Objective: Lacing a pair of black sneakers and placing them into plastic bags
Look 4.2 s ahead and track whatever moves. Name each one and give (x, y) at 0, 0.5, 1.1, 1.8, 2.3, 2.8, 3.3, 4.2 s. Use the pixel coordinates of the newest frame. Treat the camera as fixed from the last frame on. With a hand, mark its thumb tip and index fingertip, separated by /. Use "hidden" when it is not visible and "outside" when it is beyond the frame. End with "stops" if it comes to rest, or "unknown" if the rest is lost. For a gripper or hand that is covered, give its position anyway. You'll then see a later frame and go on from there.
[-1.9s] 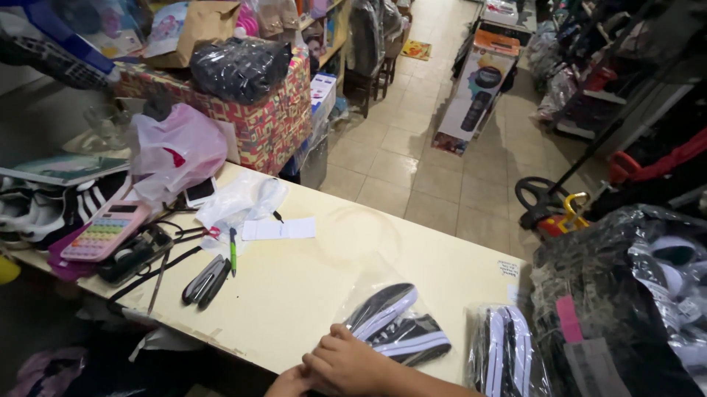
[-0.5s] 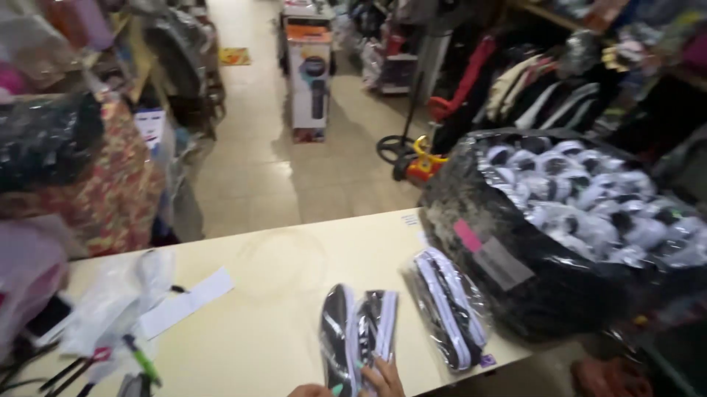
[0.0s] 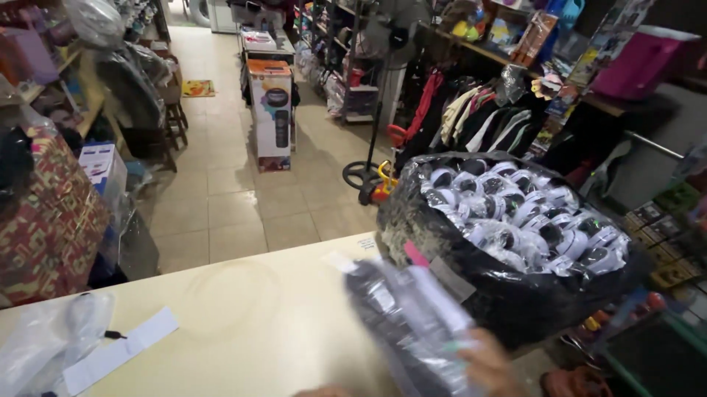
bagged pair of laced black sneakers: (411, 325) (630, 196) (595, 187) (547, 195) (551, 211) (547, 207) (538, 219) (556, 222)
right hand: (425, 355)/(418, 274) (700, 232)/(704, 217) (632, 159)/(625, 149) (553, 173)/(542, 160) (562, 201)/(557, 181) (547, 194)/(546, 179) (524, 213)/(513, 198) (547, 217)/(549, 193)

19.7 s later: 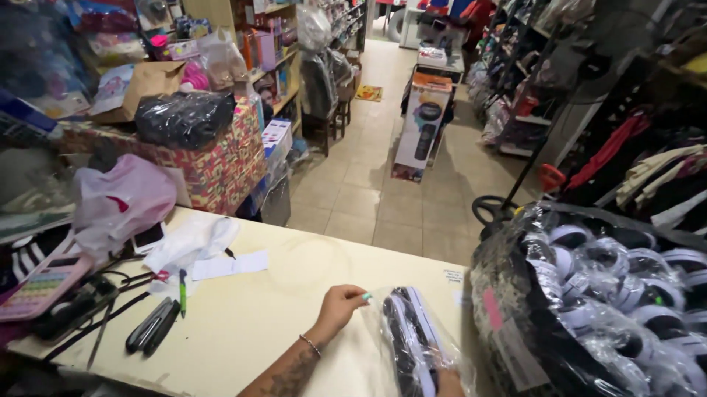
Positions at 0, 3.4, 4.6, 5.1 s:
black sneaker with white toe cap: (401, 345) (315, 354) (319, 347) (337, 326)
black sneaker with white tongue showing: (423, 340) (344, 355) hidden hidden
clear plastic bag: (418, 336) (433, 321) (424, 328) (424, 328)
left hand: (368, 298)/(369, 297) (288, 318)/(288, 301) (321, 349)/(303, 316) (308, 347)/(314, 323)
right hand: (432, 386)/(434, 344) outside/(490, 366) unknown

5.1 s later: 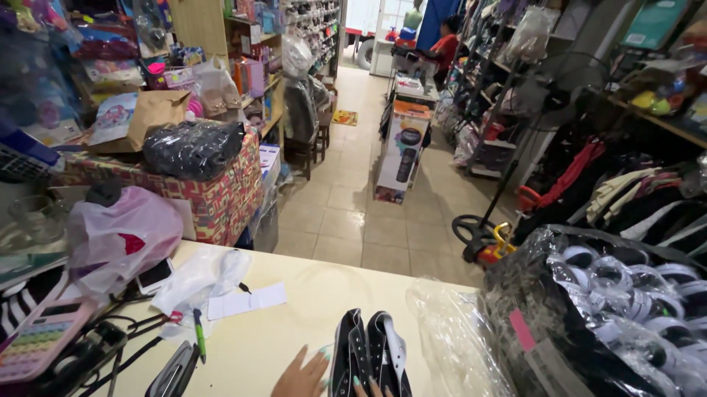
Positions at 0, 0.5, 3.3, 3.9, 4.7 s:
black sneaker with white toe cap: (361, 354) (378, 332) (334, 356) (334, 356) (345, 367)
white shoelace: hidden (293, 345) (302, 369) (308, 362) (363, 387)
white shoelace: hidden (330, 350) (231, 346) stops
left hand: (327, 379)/(331, 353) (269, 357)/(276, 350) (230, 336)/(231, 338) (297, 351)/(308, 349) (353, 373)/(354, 375)

